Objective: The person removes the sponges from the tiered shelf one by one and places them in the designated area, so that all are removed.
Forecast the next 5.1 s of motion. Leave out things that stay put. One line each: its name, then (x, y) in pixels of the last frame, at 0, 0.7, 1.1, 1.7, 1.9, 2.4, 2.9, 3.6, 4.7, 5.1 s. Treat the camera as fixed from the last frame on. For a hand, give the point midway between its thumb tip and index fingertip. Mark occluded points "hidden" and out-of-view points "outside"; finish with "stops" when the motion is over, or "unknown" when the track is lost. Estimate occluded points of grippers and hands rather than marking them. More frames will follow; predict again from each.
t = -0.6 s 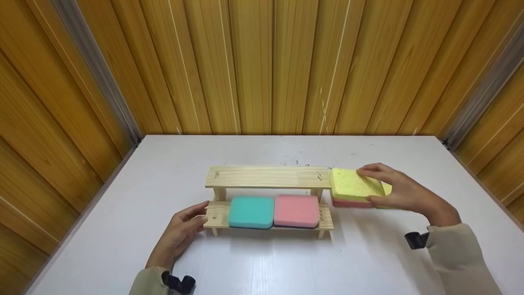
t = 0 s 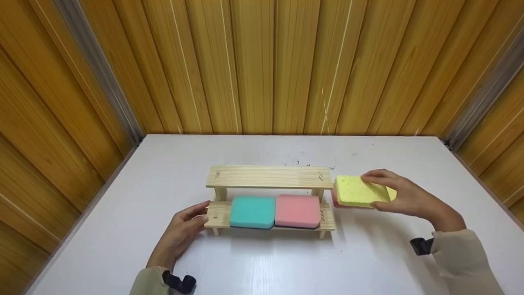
yellow sponge: (362, 190) (362, 201) (363, 206) (361, 212) (361, 213) stops
right hand: (370, 194) (371, 205) (372, 209) (371, 214) (371, 215) (371, 218) (370, 219) (369, 219) (369, 208) (366, 202)

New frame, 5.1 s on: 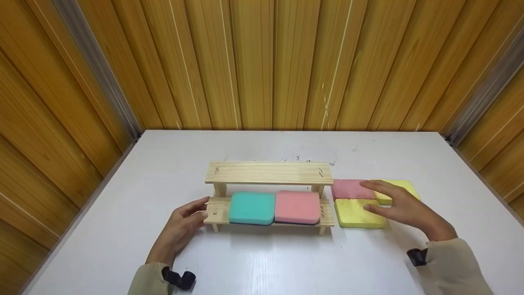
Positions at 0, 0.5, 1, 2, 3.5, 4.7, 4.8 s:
right hand: (366, 198) (359, 196) (350, 199) (325, 204) (305, 210) (305, 215) (305, 215)

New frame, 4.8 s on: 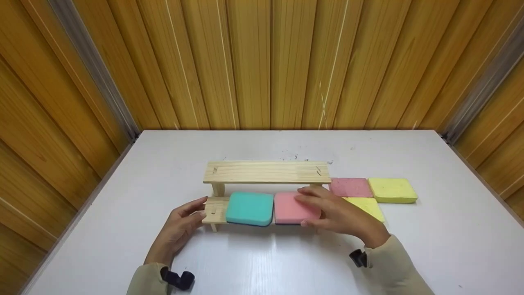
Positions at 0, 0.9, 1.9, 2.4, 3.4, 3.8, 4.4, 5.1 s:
pink sponge with dark scouring pad: (297, 208) (304, 211) (311, 212) (321, 211) (341, 208) (349, 207) (360, 206) (370, 205)
right hand: (303, 213) (309, 217) (319, 217) (330, 216) (349, 212) (357, 211) (364, 210) (376, 209)

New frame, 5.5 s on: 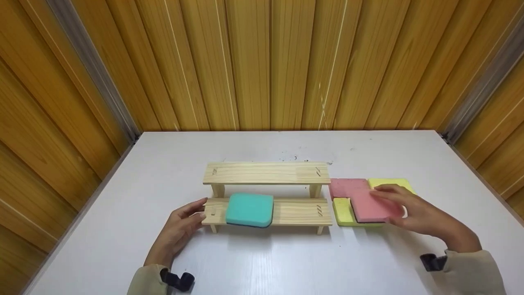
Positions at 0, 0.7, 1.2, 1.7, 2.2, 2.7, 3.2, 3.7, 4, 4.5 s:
pink sponge with dark scouring pad: (377, 206) (390, 206) (399, 205) (405, 206) (407, 207) (407, 210) stops
right hand: (383, 209) (396, 208) (406, 208) (412, 208) (414, 211) (414, 213) (412, 216) stops

